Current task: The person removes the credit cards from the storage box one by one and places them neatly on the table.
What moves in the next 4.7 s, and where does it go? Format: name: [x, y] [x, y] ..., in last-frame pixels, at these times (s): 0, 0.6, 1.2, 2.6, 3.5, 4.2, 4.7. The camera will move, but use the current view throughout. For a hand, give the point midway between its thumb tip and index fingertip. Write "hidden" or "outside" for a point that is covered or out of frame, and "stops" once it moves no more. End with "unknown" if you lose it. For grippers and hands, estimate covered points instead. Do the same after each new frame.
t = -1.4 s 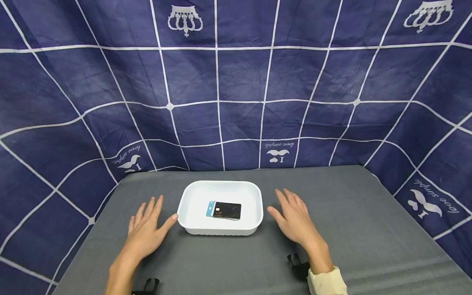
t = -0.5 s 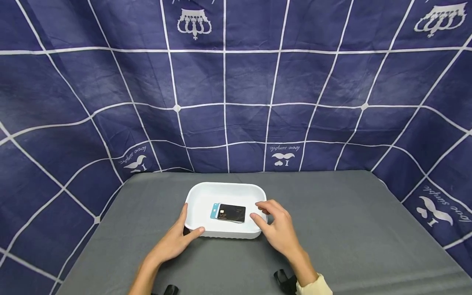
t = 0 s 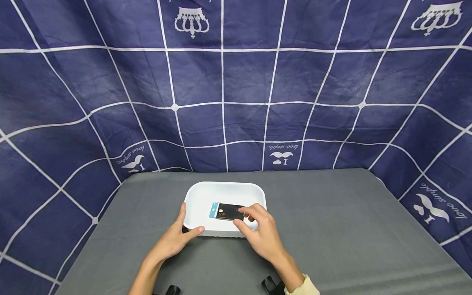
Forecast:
black VIP card: [230, 211] [230, 211] [228, 210] [229, 212] [226, 202] stops
right hand: [234, 219] [225, 198] [218, 207] [224, 217] [220, 205] stops

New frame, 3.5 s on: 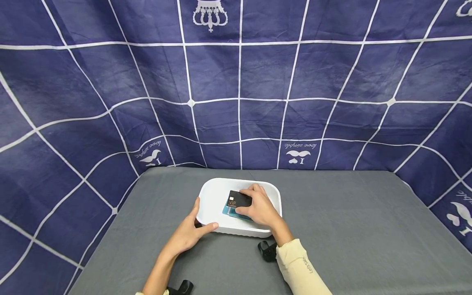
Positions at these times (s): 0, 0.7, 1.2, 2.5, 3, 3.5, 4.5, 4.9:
black VIP card: [240, 200] [240, 197] [240, 199] [283, 192] [293, 198] [295, 199] [298, 204] [296, 208]
right hand: [234, 204] [235, 201] [235, 202] [280, 196] [289, 199] [290, 202] [293, 208] [292, 211]

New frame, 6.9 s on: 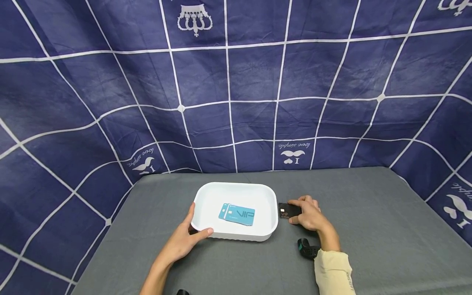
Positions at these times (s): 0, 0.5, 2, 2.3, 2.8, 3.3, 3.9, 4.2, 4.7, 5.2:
right hand: [288, 215] [288, 215] [262, 193] [248, 197] [233, 205] [234, 209] [234, 214] [234, 214] [235, 219] [236, 221]

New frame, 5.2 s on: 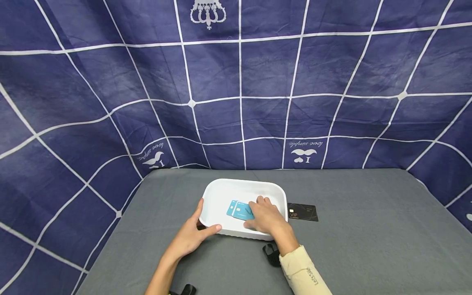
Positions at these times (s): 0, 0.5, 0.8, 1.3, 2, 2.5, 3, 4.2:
teal VIP card: [247, 211] [247, 211] [247, 211] [247, 211] [248, 212] [246, 208] [246, 207] [279, 198]
right hand: [245, 220] [245, 217] [246, 219] [246, 218] [247, 217] [244, 212] [245, 209] [279, 201]

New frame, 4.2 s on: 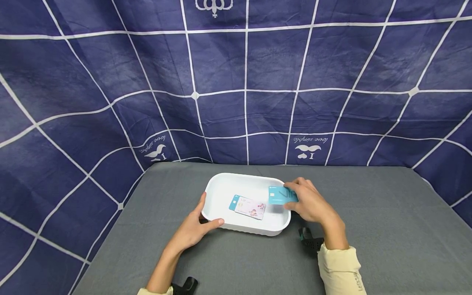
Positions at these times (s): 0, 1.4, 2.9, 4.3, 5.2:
teal VIP card: [283, 195] [330, 206] [332, 211] stops
right hand: [283, 198] [330, 211] [335, 212] [306, 195] [247, 200]

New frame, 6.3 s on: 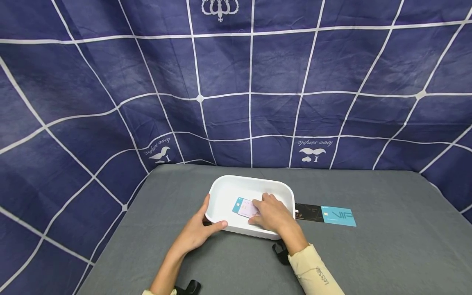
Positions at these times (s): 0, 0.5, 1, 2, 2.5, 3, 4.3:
pink floral card: [252, 210] [252, 211] [252, 209] [251, 207] [252, 205] [272, 197] [328, 199]
right hand: [249, 218] [252, 219] [251, 217] [249, 210] [250, 207] [271, 200] [329, 204]

